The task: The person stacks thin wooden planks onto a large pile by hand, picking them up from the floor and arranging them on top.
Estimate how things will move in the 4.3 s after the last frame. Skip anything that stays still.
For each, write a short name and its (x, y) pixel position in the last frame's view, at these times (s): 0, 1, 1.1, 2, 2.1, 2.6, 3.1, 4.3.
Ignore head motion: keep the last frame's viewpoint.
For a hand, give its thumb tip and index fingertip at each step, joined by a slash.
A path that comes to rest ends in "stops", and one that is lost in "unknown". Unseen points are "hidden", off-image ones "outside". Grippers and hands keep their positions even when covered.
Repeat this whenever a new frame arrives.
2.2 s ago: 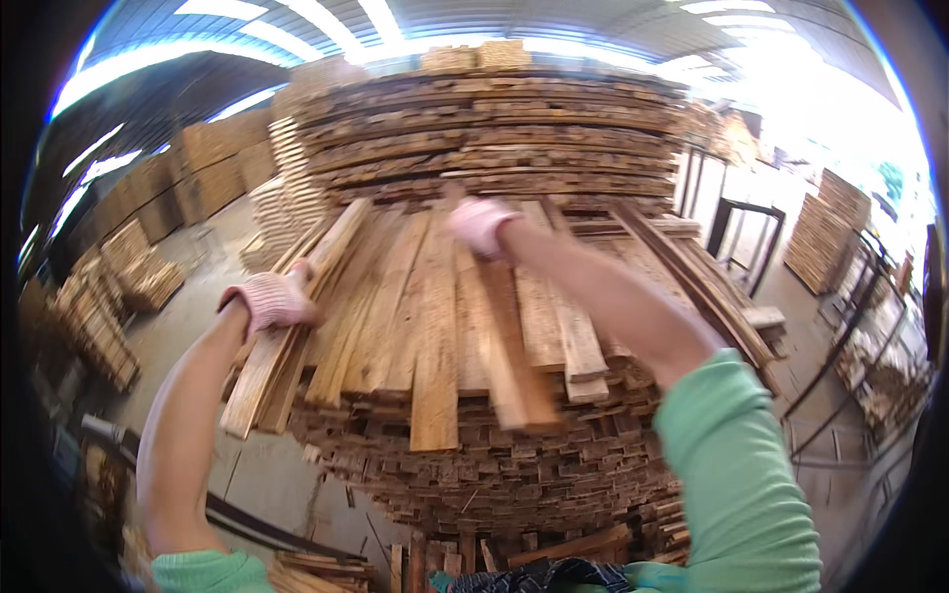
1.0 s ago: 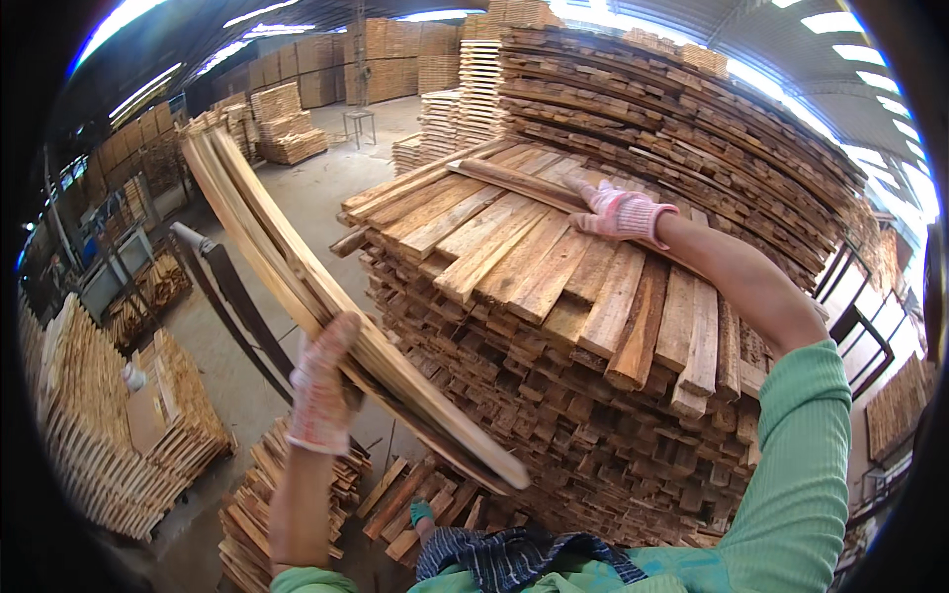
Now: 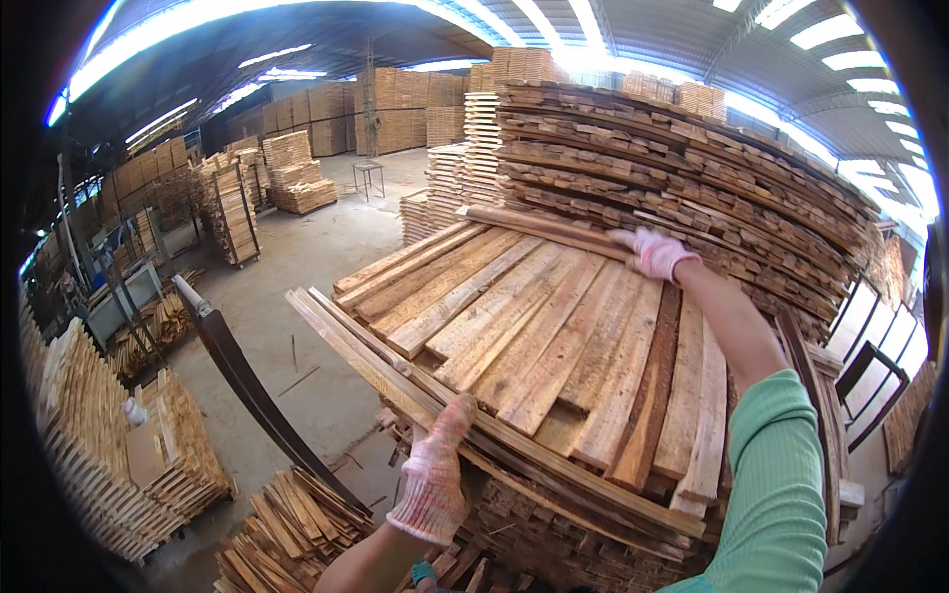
bunch of long pale slats: (467, 430) (464, 427) (472, 432) (494, 434) (492, 409) (508, 316) (580, 339) (580, 339)
long pale plank: hidden hidden hidden hidden hidden (367, 460) (496, 357) (592, 381)
dark narrow wooden slats: (813, 400) (813, 400) (813, 400) (813, 400) (813, 400) (813, 400) (813, 400) (633, 324)
left hand: (454, 400)/(462, 399) (444, 401)/(454, 398) (445, 395)/(458, 387) (434, 404)/(447, 382) (420, 365)/(441, 340) (371, 438)/(383, 441) (493, 192)/(494, 250) (444, 214)/(456, 181)
right hand: (631, 258)/(614, 232) (586, 317)/(561, 290) (607, 357)/(588, 317) (550, 541)/(537, 438) (559, 499)/(542, 398) (601, 379)/(578, 328) (631, 360)/(619, 288) (604, 269)/(635, 261)

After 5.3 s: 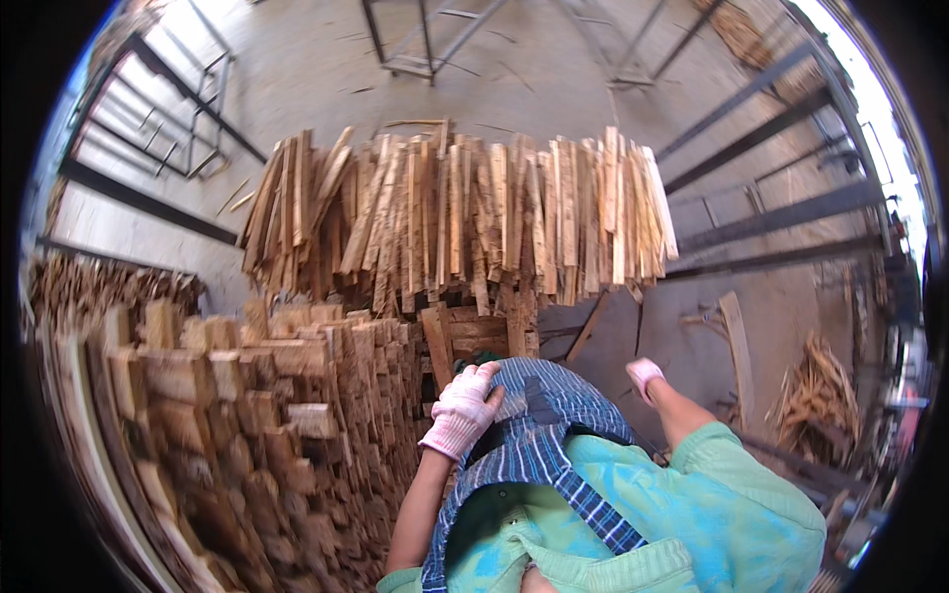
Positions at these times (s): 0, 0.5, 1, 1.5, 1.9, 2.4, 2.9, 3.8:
bundle of bark-flecked planks: (497, 215) (497, 215) (497, 215) (486, 213) (494, 210) (505, 190) (510, 204) (531, 213)
left hand: (499, 386)/(490, 365) (497, 360)/(492, 356) (472, 293)/(470, 307) (508, 283)/(503, 303) (496, 265)/(517, 263) (542, 253)/(543, 259) (542, 280)/(527, 293) (537, 237)/(542, 251)
right hand: (639, 390)/(636, 382) (548, 348)/(549, 343) (508, 238)/(530, 231) (497, 237)/(531, 224) (521, 217)/(538, 214) (540, 224)/(540, 227) (554, 269)/(545, 286) (552, 231)/(540, 248)

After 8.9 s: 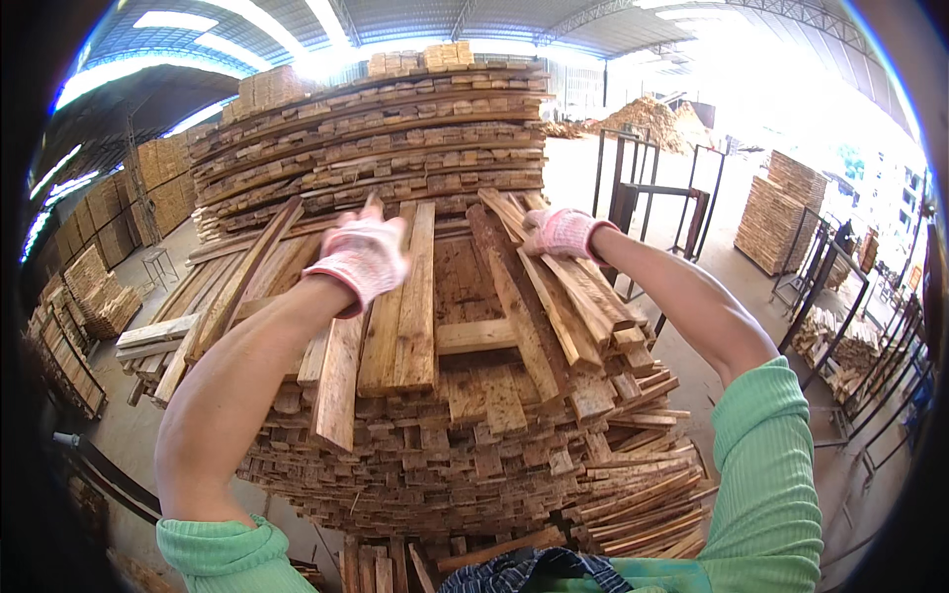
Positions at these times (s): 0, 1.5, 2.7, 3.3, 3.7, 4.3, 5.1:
dark bark-covered plank: (516, 304) (494, 312) (445, 286) (479, 287) hidden hidden hidden
golden plank: (546, 282) (522, 296) (499, 289) (509, 290) (509, 290) hidden hidden
narrow brown plank: hidden (575, 281) (555, 285) (525, 289) (539, 295) hidden hidden
left hand: (409, 260)/(397, 234) (535, 266)/(517, 241) (525, 410)/(536, 377) (520, 394)/(528, 358) (494, 368)/(487, 329) (654, 477)/(673, 457) (595, 584)/(576, 580)
right hand: (534, 250)/(542, 238) (546, 263)/(557, 232) (531, 263)/(527, 243) (522, 259)/(515, 246) (592, 337)/(594, 301) (683, 365)/(682, 338) outside

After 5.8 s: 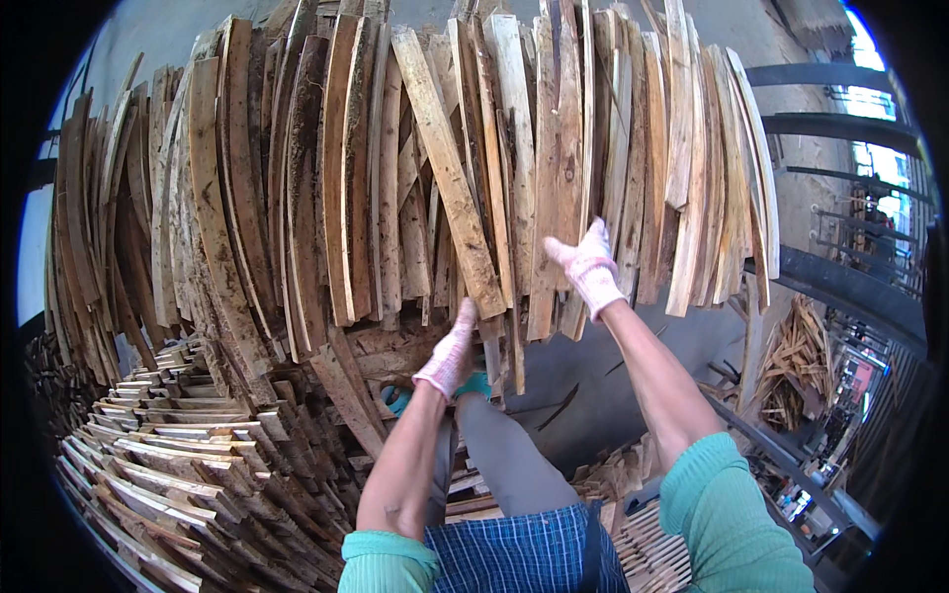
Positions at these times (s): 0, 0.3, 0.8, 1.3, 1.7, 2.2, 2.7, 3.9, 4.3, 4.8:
bundle of mixed planks: (501, 193) (492, 198) (492, 188) (521, 205) (543, 233) (574, 547) (405, 459) hidden hidden hidden
left hand: (465, 298)/(485, 315) (496, 288)/(469, 298) (502, 293)/(497, 290) (510, 288)/(535, 284) (597, 337)/(569, 320) outside/(639, 541) (318, 439)/(366, 400) unknown
right hand: (542, 243)/(597, 218) (514, 288)/(565, 249) (522, 279)/(567, 246) (573, 266)/(603, 232) (634, 312)/(626, 268) outside/(721, 483) (414, 489)/(444, 454) unknown

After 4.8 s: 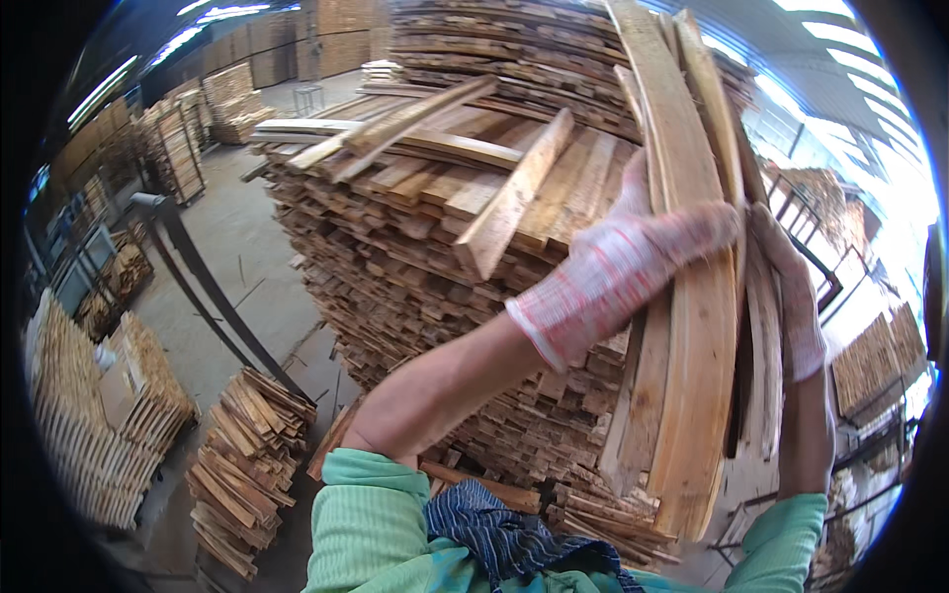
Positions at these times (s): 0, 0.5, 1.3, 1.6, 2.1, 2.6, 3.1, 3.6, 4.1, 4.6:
bundle of mixed planks: (690, 274) (383, 95) (341, 100) (350, 111) (389, 109) stops
small bunch of thin planks: hidden hidden (377, 80) (375, 89) (555, 70) (719, 246) (702, 229) (712, 248) stops
small bunch of tan slats: hidden hidden (312, 99) (323, 114) (322, 111) (328, 104) (322, 114) (319, 110) (310, 78) outside
left hand: (740, 219)/(668, 151) (402, 16)/(436, 45) (335, 81)/(341, 68) (339, 116)/(345, 90) (327, 109)/(333, 90) (318, 108)/(331, 89) (317, 113)/(332, 92) (327, 106)/(337, 90) (310, 91)/(319, 45) outside
right hand: (769, 208)/(721, 203) (488, 21)/(470, 58) (382, 70)/(402, 88) (382, 83)/(395, 93) (557, 77)/(584, 50) (708, 252)/(727, 215) (691, 227)/(705, 206) (731, 250)/(724, 228) (706, 242)/(696, 227) outside

